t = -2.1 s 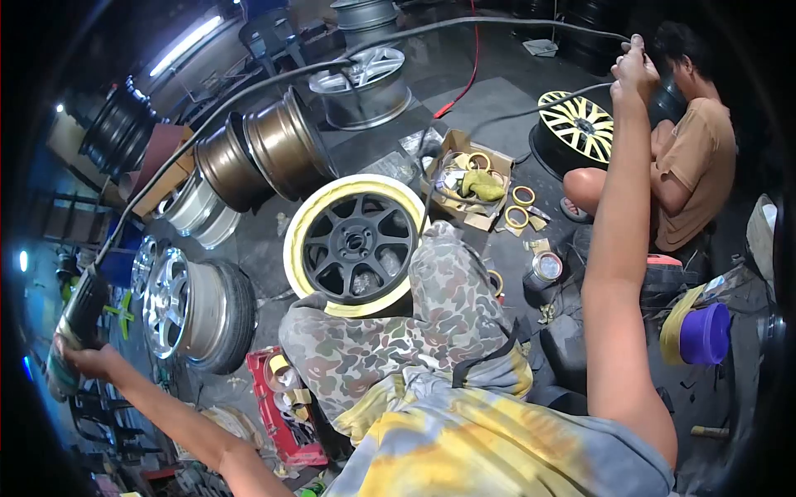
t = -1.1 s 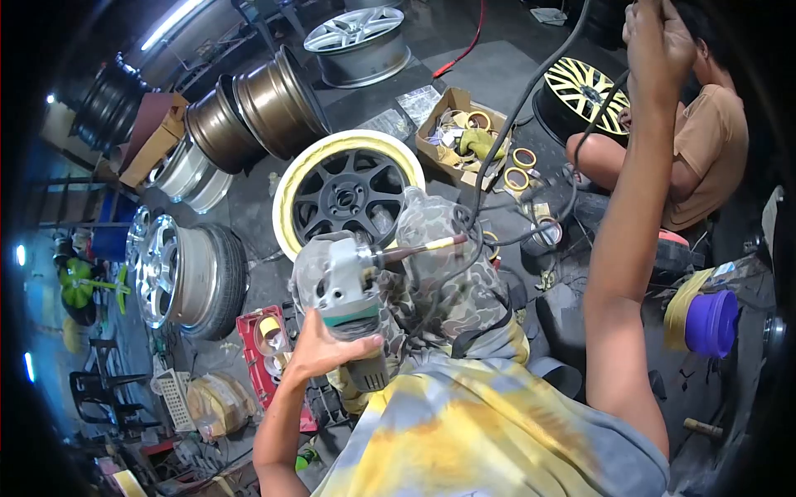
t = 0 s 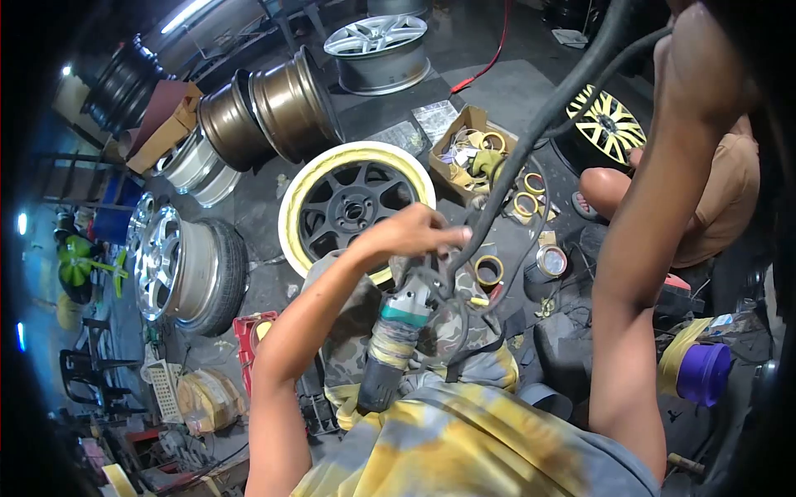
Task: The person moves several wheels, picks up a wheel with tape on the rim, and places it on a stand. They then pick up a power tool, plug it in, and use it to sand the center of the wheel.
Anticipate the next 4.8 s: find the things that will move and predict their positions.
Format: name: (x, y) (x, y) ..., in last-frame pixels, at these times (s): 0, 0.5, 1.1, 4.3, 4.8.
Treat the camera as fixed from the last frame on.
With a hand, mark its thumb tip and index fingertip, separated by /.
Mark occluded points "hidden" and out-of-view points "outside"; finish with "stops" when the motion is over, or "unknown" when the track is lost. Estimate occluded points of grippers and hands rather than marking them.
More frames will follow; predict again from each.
black power cord with plug: (510, 168) (368, 210) (423, 220) hidden hidden
left hand: (461, 229)/(437, 242) (399, 120)/(395, 130) outside unknown

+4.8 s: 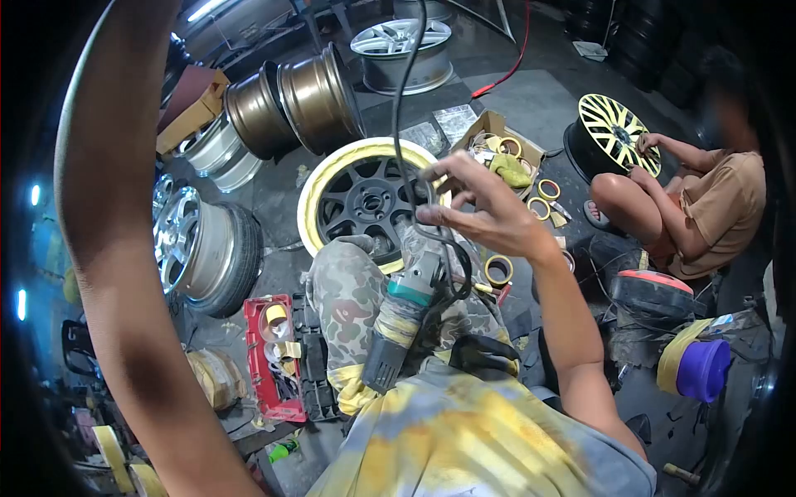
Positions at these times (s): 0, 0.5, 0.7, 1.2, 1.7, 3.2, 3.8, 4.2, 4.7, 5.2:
black power cord with plug: hidden (453, 223) (490, 225) (502, 265) (517, 273) (481, 220) (469, 249) (477, 245) (459, 247) (478, 266)

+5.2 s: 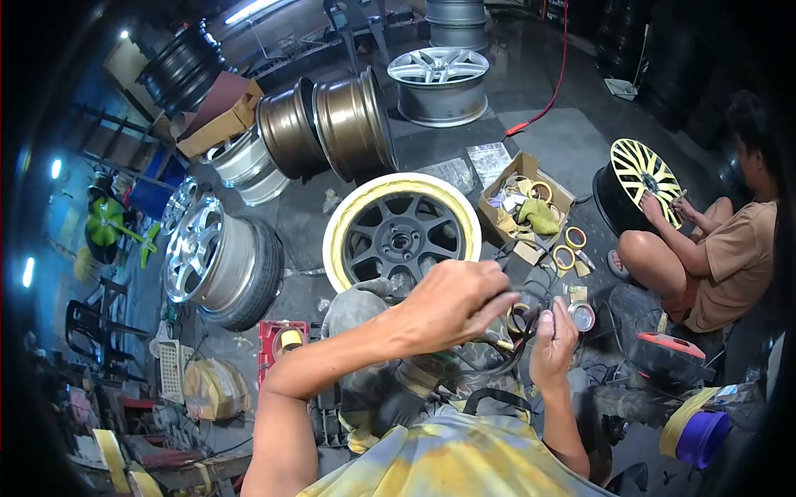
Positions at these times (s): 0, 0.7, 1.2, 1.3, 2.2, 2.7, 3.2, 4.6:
black power cord with plug: (510, 335) (460, 298) (541, 292) (529, 312) (551, 304) (571, 323) (585, 338) (573, 366)
left hand: (510, 297)/(498, 291) (380, 198)/(394, 168) (509, 288)/(507, 287) (477, 195)/(479, 201) unknown
right hand: (543, 311)/(545, 309) (553, 294)/(551, 298) (562, 285)/(551, 287) (551, 284)/(539, 290) (531, 337)/(520, 320) unknown

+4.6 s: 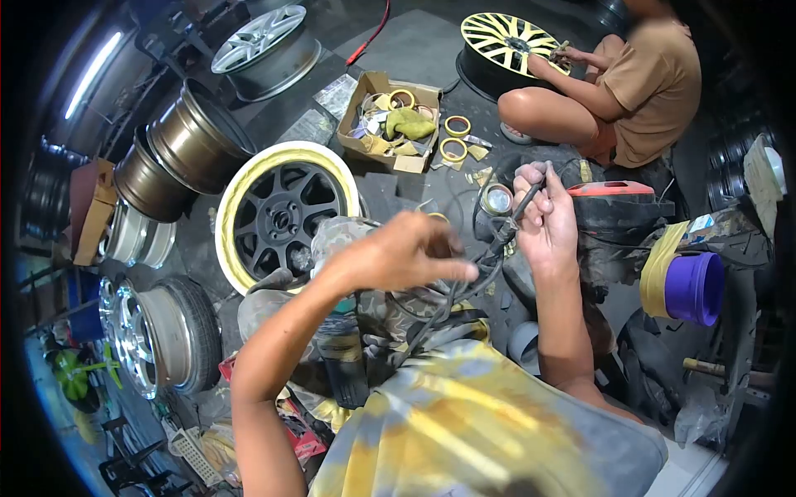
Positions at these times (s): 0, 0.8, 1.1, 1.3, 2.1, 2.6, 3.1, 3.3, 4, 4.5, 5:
green and grey angle grinder: (341, 338) (341, 338) (341, 338) (341, 338) (341, 338) (341, 338) (341, 338) (351, 322) (355, 326) (357, 308) (355, 306)
black power cord with plug: (485, 267) (483, 277) (481, 264) (470, 253) (477, 248) (497, 224) (464, 228) (484, 232) (492, 143) (504, 147) (500, 148)
left hand: (471, 260)/(444, 244) (467, 277)/(464, 269) (479, 293)/(475, 283) (444, 247)/(446, 236) (460, 249)/(453, 243) (509, 227)/(498, 206) (493, 135)/(480, 138) (513, 124)/(501, 128) (590, 129)/(580, 135) (598, 145)/(591, 151) (604, 149)/(594, 156)
right hand: (549, 158)/(539, 164) (532, 192)/(539, 219) (596, 153)/(597, 170) (585, 149)/(569, 178) (567, 151)/(541, 180) (549, 135)/(526, 149) (450, 288)/(450, 284) (362, 362)/(379, 343) (354, 349)/(352, 342) (359, 335)/(335, 309) (359, 328)/(344, 305)

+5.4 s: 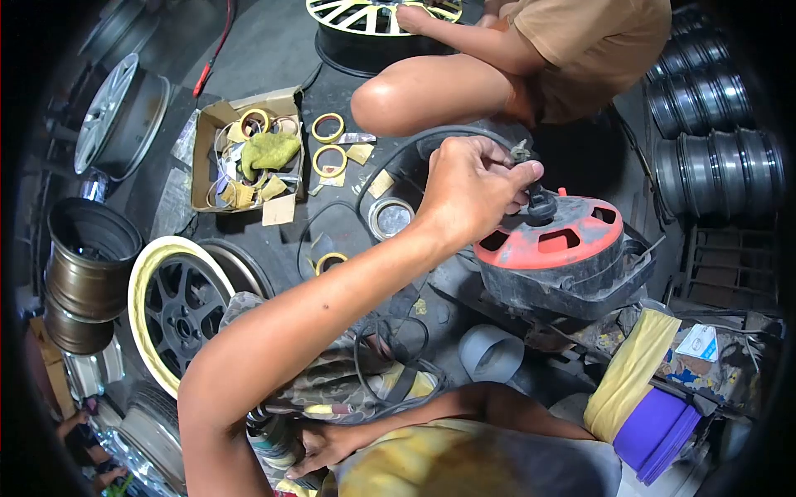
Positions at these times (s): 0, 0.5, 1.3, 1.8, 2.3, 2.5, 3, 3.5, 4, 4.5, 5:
green and grey angle grinder: (274, 440) (282, 444) (276, 446) (284, 447) (200, 426) (164, 486) hidden (108, 423) (147, 337) (175, 246) (178, 212)
black power cord with plug: (367, 193) (373, 192) (337, 228) (416, 162) (275, 355) stops
left hand: (533, 165)/(517, 180) (551, 160)/(523, 170) (512, 217)/(491, 225) (489, 252)/(451, 250) outside/(247, 458) outside (221, 495)/(110, 446) unknown
right hand: (294, 473)/(270, 455) (297, 473)/(274, 452) (294, 475)/(282, 453) (293, 478)/(276, 459) (231, 491)/(191, 440) outside/(154, 472) unknown

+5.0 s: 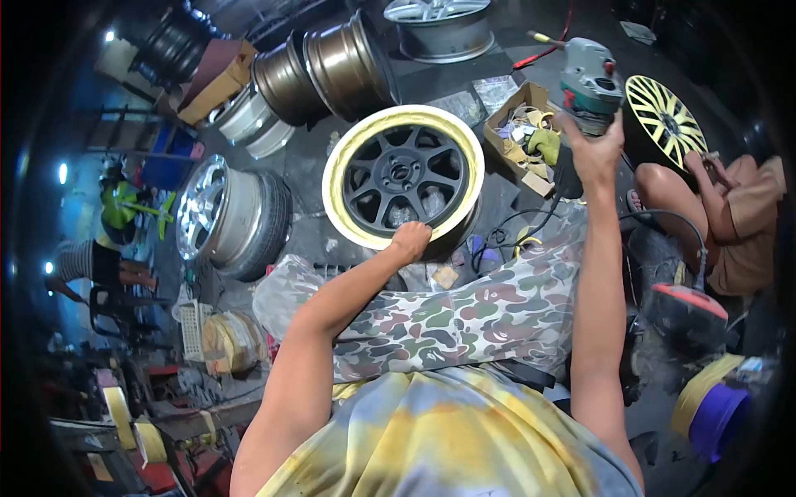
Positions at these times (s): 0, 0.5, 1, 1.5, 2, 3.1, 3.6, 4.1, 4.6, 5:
green and grey angle grinder: (588, 114) (599, 123) (595, 128) (604, 134) (583, 163) (459, 209) stops
black wheel with yellow-taped rim: (402, 173) (402, 189) (393, 197) (413, 185) (416, 186) (398, 189) stops
left hand: (418, 238)/(419, 235) (373, 211)/(373, 197) (293, 183)/(297, 178) (343, 144)/(342, 137) (367, 103)/(367, 98) (316, 132)/(320, 130) stops
right hand: (560, 111)/(588, 94) (573, 121)/(598, 109) (572, 125)/(589, 116) (582, 129)/(596, 124) (560, 159)/(578, 148) (443, 222)/(464, 202) (441, 222)/(460, 200) (447, 224)/(465, 205) stops

